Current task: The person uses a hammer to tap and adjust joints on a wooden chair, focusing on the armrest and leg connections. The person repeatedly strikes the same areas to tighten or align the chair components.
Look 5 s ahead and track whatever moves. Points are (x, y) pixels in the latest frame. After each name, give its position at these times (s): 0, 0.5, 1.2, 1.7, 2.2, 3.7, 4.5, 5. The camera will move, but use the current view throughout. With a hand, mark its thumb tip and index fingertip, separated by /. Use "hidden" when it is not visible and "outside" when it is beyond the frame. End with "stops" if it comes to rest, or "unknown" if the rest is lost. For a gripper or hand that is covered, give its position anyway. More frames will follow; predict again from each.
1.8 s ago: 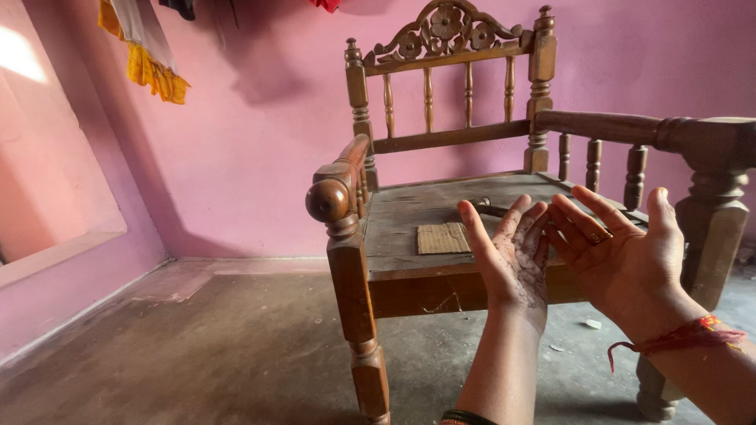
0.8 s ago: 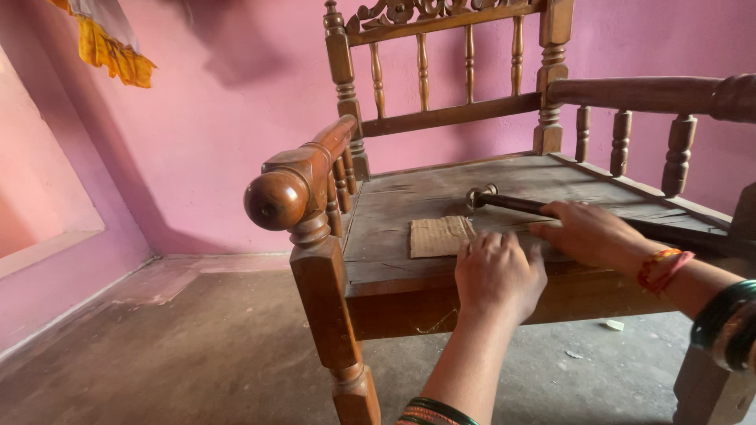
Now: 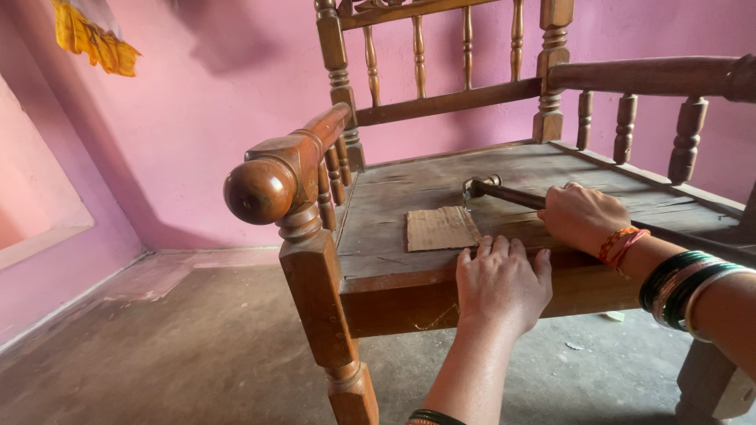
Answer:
claw hammer with dark handle: (520, 197) (728, 140) hidden hidden hidden hidden hidden hidden
left hand: (544, 252)/(514, 256) (551, 263)/(513, 228) outside outside outside outside outside outside
right hand: (539, 214)/(562, 221) (598, 178)/(599, 205) outside outside outside outside outside outside

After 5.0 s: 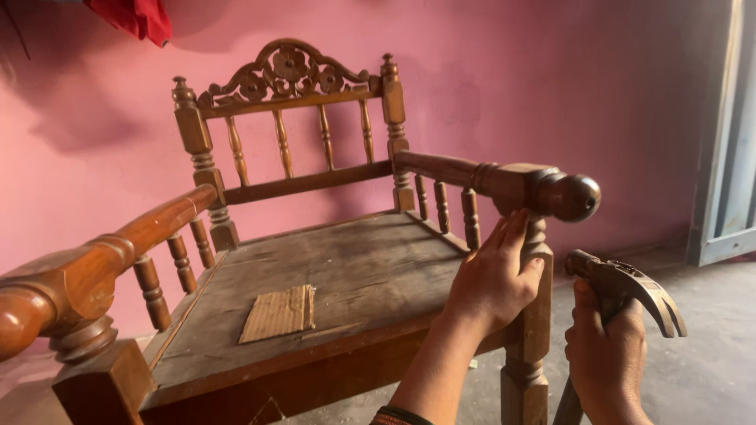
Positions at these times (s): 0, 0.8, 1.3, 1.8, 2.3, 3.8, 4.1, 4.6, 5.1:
claw hammer with dark handle: (613, 287) (583, 351) (588, 358) (587, 358) (564, 331) (564, 337) stops
left hand: (536, 260)/(521, 212) (542, 327)/(497, 295) (541, 305)/(504, 304) (535, 315)/(500, 306) (522, 316)/(498, 306) stops
right hand: (577, 283)/(584, 291) (553, 347)/(561, 352) (559, 352)/(566, 354) (559, 353)/(565, 359) (537, 327)/(542, 332) (539, 333)/(542, 345) (540, 335)/(545, 346) (540, 333)/(544, 343) (540, 335)/(542, 339)

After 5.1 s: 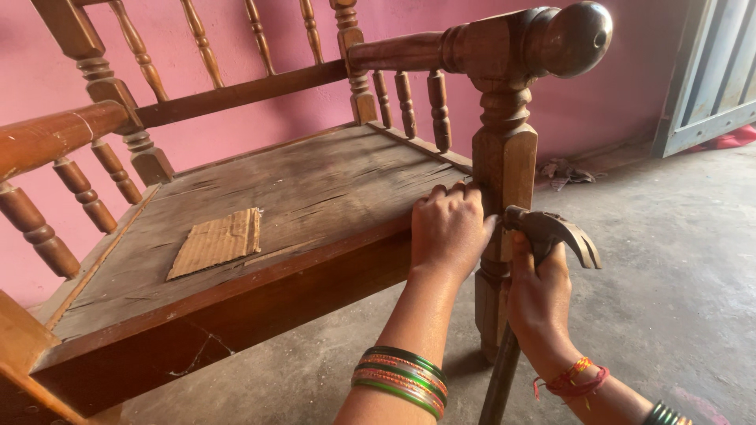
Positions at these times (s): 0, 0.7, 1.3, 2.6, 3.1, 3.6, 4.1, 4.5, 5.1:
claw hammer with dark handle: (542, 234) (539, 235) (539, 237) (542, 238) (519, 243) (491, 233) (515, 223) (538, 224) (549, 220)
left hand: (497, 218)/(473, 211) (495, 219)/(472, 211) (495, 219)/(471, 211) (500, 221)/(470, 213) (442, 227)/(437, 209) (410, 248)/(390, 227) (417, 245)/(391, 231) (466, 258)/(435, 222) (486, 266)/(479, 192)
right hand: (515, 233)/(517, 238) (515, 235)/(516, 246) (513, 236)/(516, 246) (518, 236)/(518, 245) (491, 247)/(500, 250) (464, 241)/(481, 233) (487, 229)/(507, 230) (506, 227)/(520, 233) (521, 220)/(531, 230)

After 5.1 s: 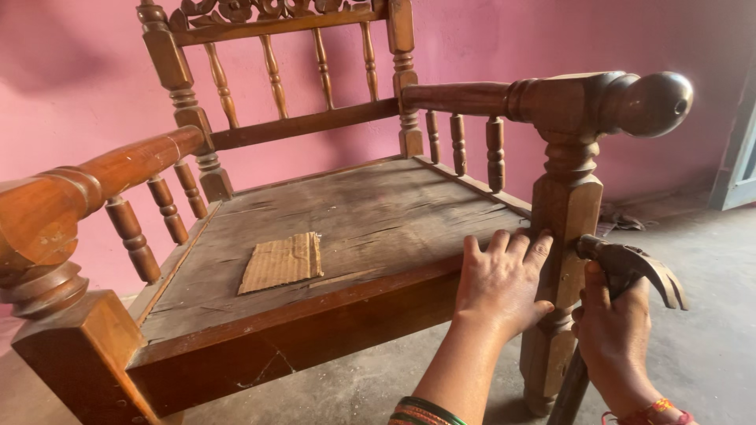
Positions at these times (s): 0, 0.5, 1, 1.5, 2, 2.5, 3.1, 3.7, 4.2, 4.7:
claw hammer with dark handle: (619, 268) (622, 271) (625, 271) (621, 271) (622, 271) (624, 273) (620, 276) (622, 276) (640, 268) (686, 191)
left hand: (549, 310)/(544, 234) (566, 326)/(546, 233) (565, 328)/(545, 231) (565, 330)/(546, 233) (566, 331)/(546, 232) (570, 329)/(546, 234) (569, 332)/(544, 234) (569, 331)/(543, 234) (568, 331)/(543, 234) (593, 234)/(546, 226)
right hand: (588, 266)/(597, 277) (591, 269)/(596, 276) (593, 266)/(599, 274) (592, 267)/(595, 273) (591, 269)/(596, 276) (594, 269)/(598, 279) (590, 273)/(595, 282) (591, 273)/(597, 283) (608, 264)/(612, 270) (649, 190)/(653, 194)

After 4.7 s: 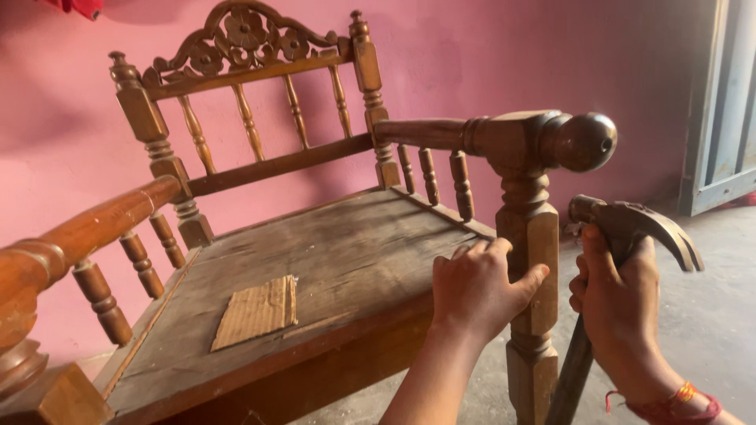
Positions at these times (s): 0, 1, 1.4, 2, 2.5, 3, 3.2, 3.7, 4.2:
claw hammer with dark handle: (620, 230) (647, 200) (641, 200) (648, 201) (644, 204) (653, 203) (646, 202) (637, 205) (548, 202)
left hand: (545, 273)/(505, 264) (561, 167)/(589, 130) (558, 168)/(588, 126) (563, 172)/(588, 129) (563, 172)/(589, 129) (564, 172)/(590, 131) (564, 171)/(591, 130) (545, 175)/(566, 142) (474, 126)/(518, 141)
right hand: (588, 230)/(594, 232) (608, 201)/(619, 200) (604, 204)/(610, 210) (613, 204)/(618, 205) (607, 207)/(611, 212) (613, 207)/(619, 214) (608, 209)/(614, 211) (599, 210)/(603, 217) (565, 235)/(575, 176)

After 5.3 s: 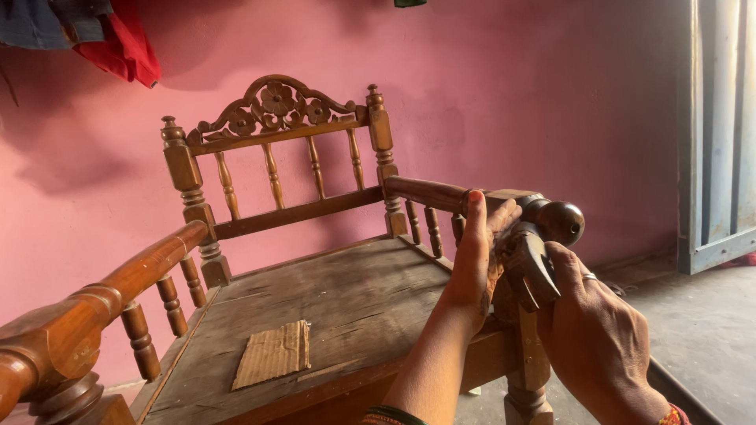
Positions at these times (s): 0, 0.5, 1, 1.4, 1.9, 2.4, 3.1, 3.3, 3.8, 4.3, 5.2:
claw hammer with dark handle: (532, 264) (532, 268) (541, 266) (544, 275) (596, 352) (589, 407) (588, 418) (591, 419) outside outside outside
left hand: (466, 196)/(510, 203) (463, 199)/(510, 203) (466, 201)/(511, 203) (479, 203)/(513, 206) (500, 299)/(518, 298) (507, 397)/(518, 407) outside/(511, 393) (524, 423)/(512, 390) (527, 417)/(513, 396) (526, 420)/(511, 390) (521, 419)/(510, 391)
right hand: (551, 294)/(556, 243) (550, 308)/(555, 249) (547, 304)/(564, 246) (546, 302)/(557, 251) (571, 356)/(578, 362) (571, 401)/(568, 412) (576, 407)/(569, 422) (579, 410)/(572, 424) (583, 415)/outside (587, 424)/outside outside

